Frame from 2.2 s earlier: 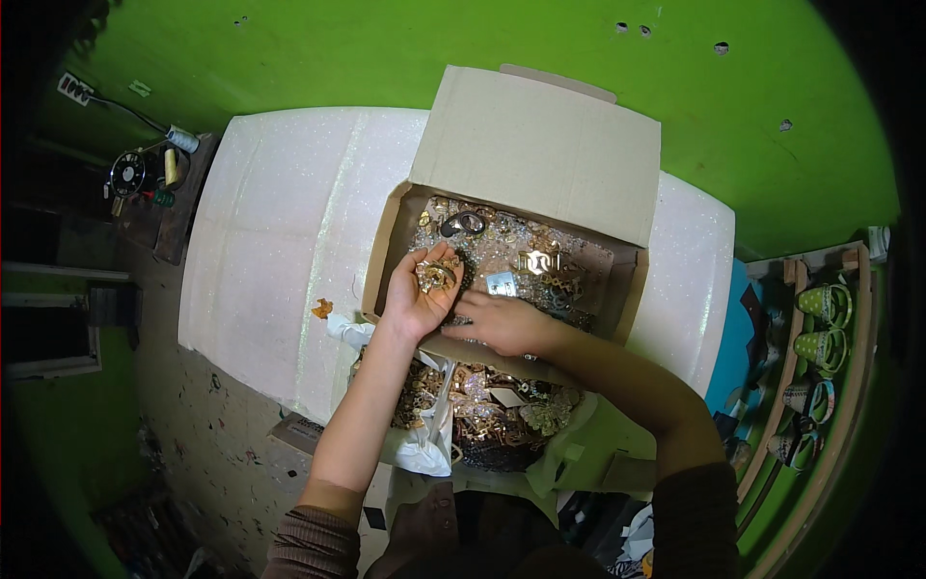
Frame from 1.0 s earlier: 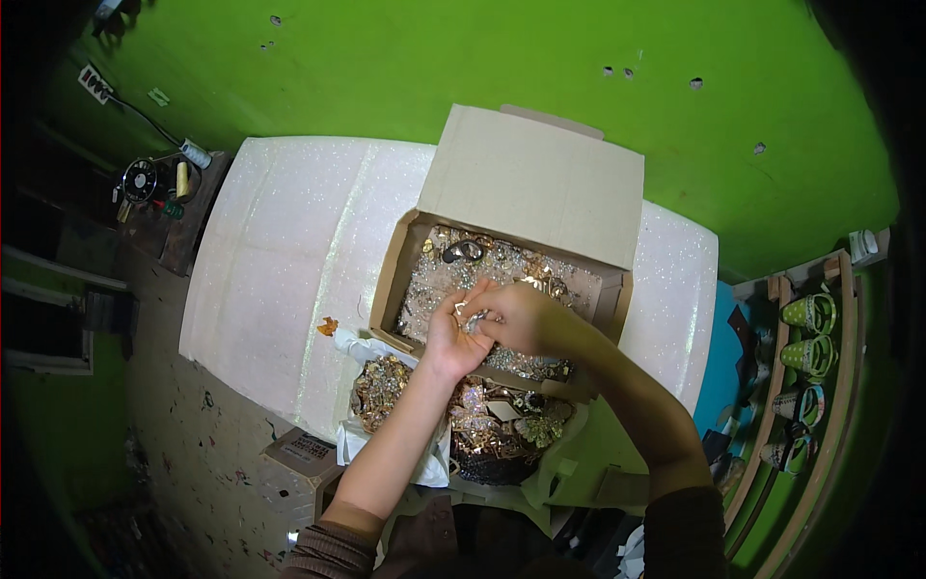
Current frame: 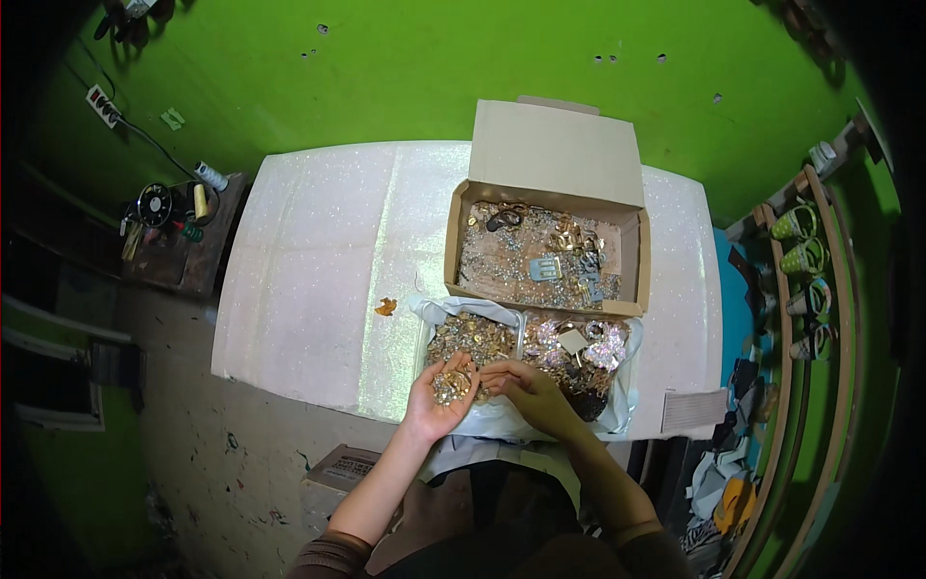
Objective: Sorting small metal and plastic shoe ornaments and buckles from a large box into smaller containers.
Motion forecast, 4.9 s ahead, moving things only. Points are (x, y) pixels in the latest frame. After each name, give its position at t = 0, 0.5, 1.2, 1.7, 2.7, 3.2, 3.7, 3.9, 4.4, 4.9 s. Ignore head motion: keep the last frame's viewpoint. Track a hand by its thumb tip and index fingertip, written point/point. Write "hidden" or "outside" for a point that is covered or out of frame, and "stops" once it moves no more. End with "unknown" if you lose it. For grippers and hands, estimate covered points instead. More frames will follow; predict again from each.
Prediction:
handful of small gold and silver ornaments: (451, 385) (462, 389) (452, 393) (451, 394) (469, 382) (479, 374) (490, 391) (486, 397) (466, 383) (469, 382)
gold ring buckle: (457, 382) hidden hidden (453, 394) (537, 391) (593, 337) stops
left hand: (442, 360)/(457, 351) (458, 364)/(475, 361) (449, 368)/(465, 363) (443, 369)/(460, 363) (462, 362)/(473, 358) (466, 357)/(473, 348) (475, 375)/(482, 361) (472, 381)/(486, 364) (460, 358)/(478, 345) (461, 359)/(482, 348)
right hand: (500, 381)/(485, 371) (480, 394)/(490, 379) (461, 394)/(466, 384) (469, 405)/(461, 391) (546, 396)/(543, 378) (609, 351)/(602, 333) (593, 359)/(598, 330) (531, 395)/(526, 370) (497, 377)/(502, 367) (504, 384)/(506, 373)

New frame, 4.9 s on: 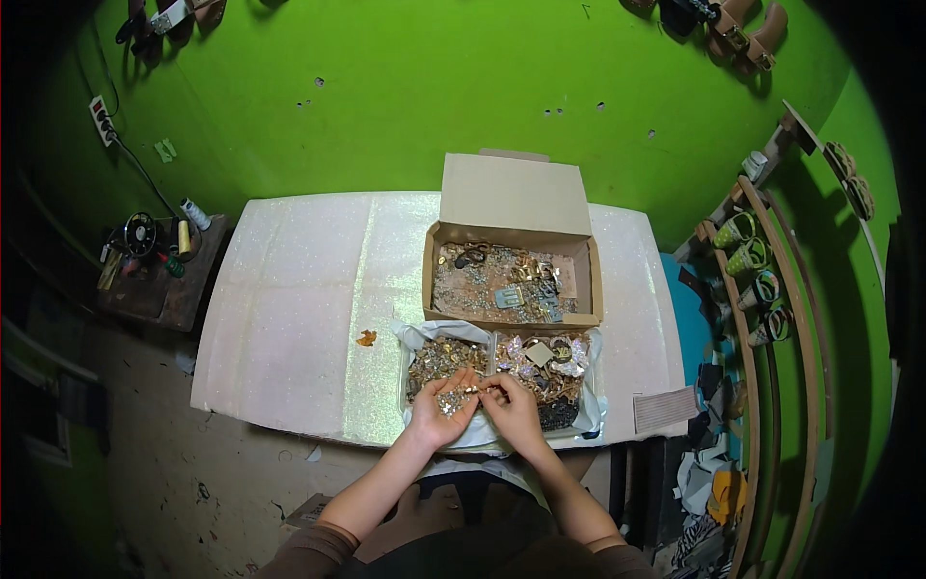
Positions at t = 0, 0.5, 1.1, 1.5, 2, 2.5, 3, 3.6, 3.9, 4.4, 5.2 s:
handful of small gold and silver ornaments: (451, 401) (447, 401) (491, 395) (489, 406) (437, 414) (427, 400) (425, 397) (418, 395) (423, 395) (438, 402) (425, 387)
small gold clasp ornament: (472, 389) (478, 406) (575, 352) (565, 352) hidden hidden hidden hidden hidden hidden hidden
left hand: (443, 380)/(461, 369) (436, 383)/(450, 369) (482, 378)/(489, 361) (476, 391)/(479, 374) (423, 397)/(428, 378) (418, 381)/(437, 363) (421, 373)/(445, 362) (418, 370)/(444, 360) (423, 374)/(448, 364) (432, 377)/(455, 365) (415, 368)/(438, 361)
right hand: (484, 396)/(485, 386) (493, 410)/(487, 400) (583, 360)/(578, 354) (572, 356)/(570, 350) (509, 381)/(490, 366) (459, 387)/(455, 375) (473, 381)/(474, 373) (424, 409)/(422, 395) (436, 406)/(433, 395) (458, 395)/(453, 386) (500, 353)/(486, 346)

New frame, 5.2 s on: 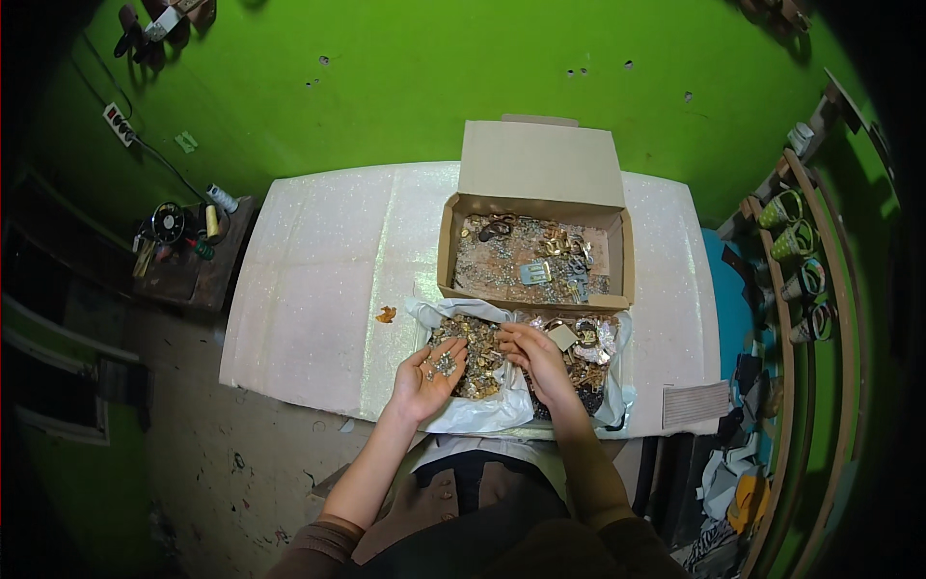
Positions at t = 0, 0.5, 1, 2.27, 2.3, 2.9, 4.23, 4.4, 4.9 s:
large square metal buckle: (535, 272) (535, 272) (535, 272) (535, 272) (535, 272) (535, 272) (547, 266) (547, 279) (537, 310)
left hand: (429, 347)/(455, 339) (437, 330)/(463, 321) (417, 336)/(445, 325) (510, 278)/(511, 264) (511, 275)/(512, 261) (514, 254)/(510, 252) (499, 267)/(509, 270) stops
right hand: (518, 333)/(505, 325) (501, 357)/(489, 348) (507, 358)/(498, 346) (562, 276)/(552, 267) (557, 277)/(548, 269) (545, 285)/(535, 278) (563, 260)/(561, 260) (563, 271)/(563, 272) (552, 305)/(551, 304)

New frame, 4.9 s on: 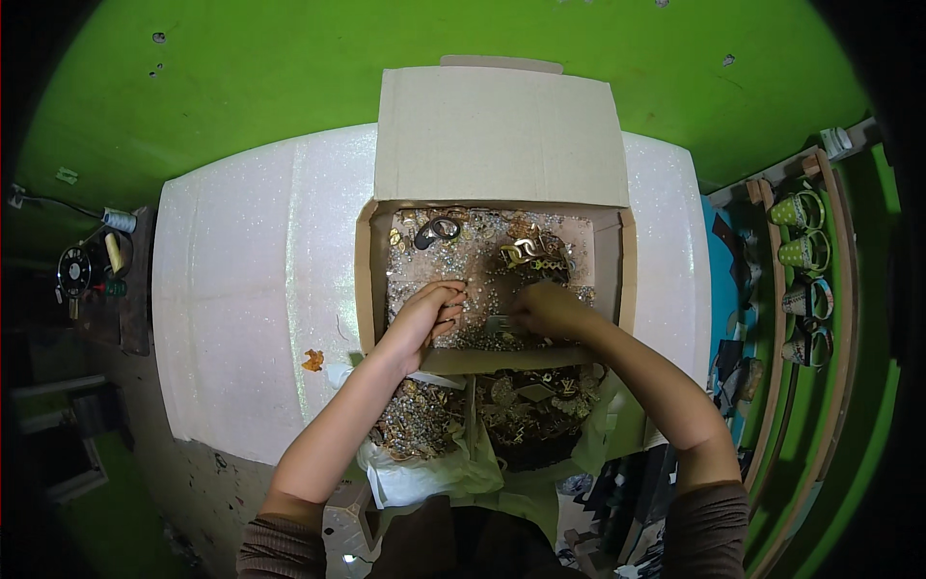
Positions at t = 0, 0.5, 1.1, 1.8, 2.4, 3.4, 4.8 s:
large square metal buckle: (501, 326) (493, 324) (475, 281) (414, 292) (428, 302) hidden (411, 445)
handful of small silver studs: hidden hidden (476, 292) (424, 268) (439, 277) hidden (418, 418)
left hand: (449, 292)/(462, 289) (443, 282)/(465, 286) (458, 265)/(486, 248) (396, 262)/(408, 234) (411, 272)/(424, 244) (479, 286)/(495, 253) (394, 411)/(412, 392)
right hand: (520, 321)/(518, 316) (505, 317)/(498, 314) (507, 277)/(503, 271) (487, 339)/(461, 339) (515, 342)/(502, 342) (541, 328)/(505, 318) (431, 478)/(428, 454)

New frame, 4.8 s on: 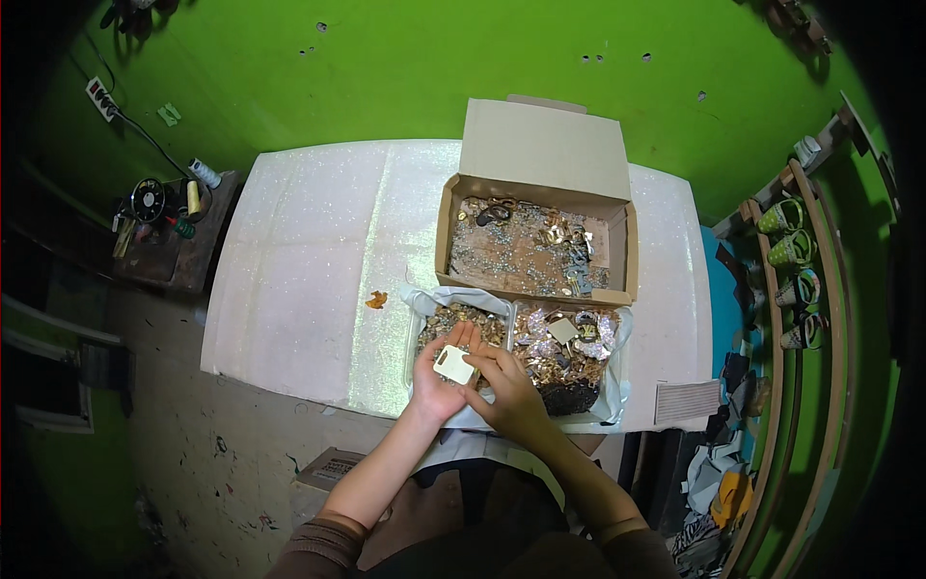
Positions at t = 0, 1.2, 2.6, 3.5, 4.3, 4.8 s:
large square metal buckle: (454, 365) (463, 369) (583, 322) (586, 321) stops
handful of small silver studs: (463, 346) hidden (527, 377) (478, 373) (556, 347) (542, 351)
left hand: (444, 336)/(462, 322) (448, 342)/(469, 330) (513, 355)/(524, 339) (470, 349)/(481, 334) (553, 323)/(570, 313) (534, 327)/(543, 313)
right hand: (470, 389)/(473, 359) (491, 378)/(476, 374) (593, 339)/(594, 327) (590, 328)/(593, 319) (595, 318)/(597, 317) (611, 320)/(612, 317)

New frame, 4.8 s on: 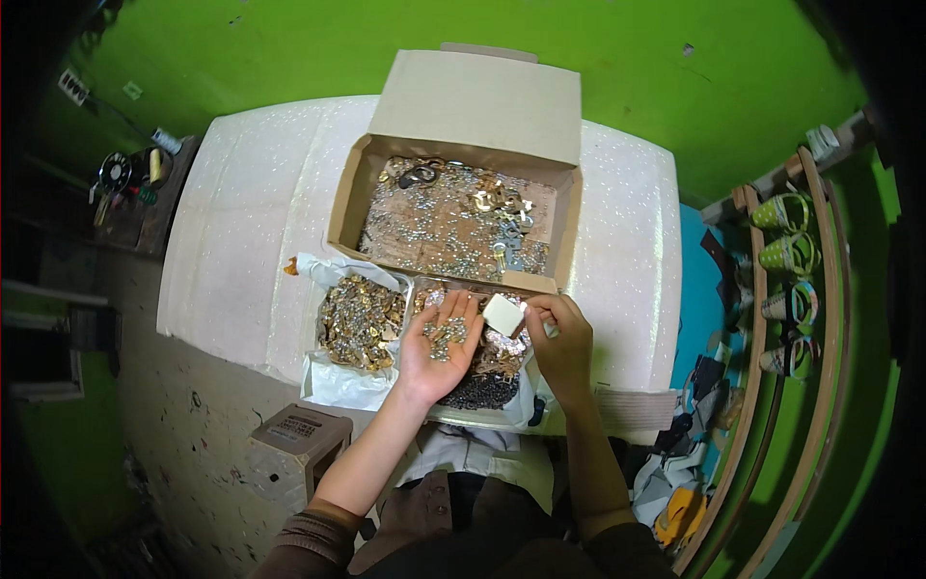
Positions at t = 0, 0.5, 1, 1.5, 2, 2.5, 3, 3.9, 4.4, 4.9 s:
handful of small silver studs: (444, 336) (317, 356) (321, 326) (346, 332) (345, 322) (340, 322) hidden hidden hidden hidden
left hand: (437, 307)/(449, 292) (302, 332)/(309, 314) (315, 302)/(334, 286) (345, 309)/(372, 304) (333, 291)/(365, 287) (331, 296)/(360, 290) (331, 308)/(368, 304) (356, 269)/(389, 256) (441, 205)/(457, 202) (463, 219)/(473, 212)
right hand: (531, 310)/(533, 306) (391, 325)/(391, 317) (358, 338)/(361, 324) (359, 348)/(361, 335) (362, 349)/(362, 337) (377, 342)/(379, 335) (381, 347)/(381, 340) (427, 335)/(426, 320) (522, 231)/(519, 210) (496, 263)/(496, 261)

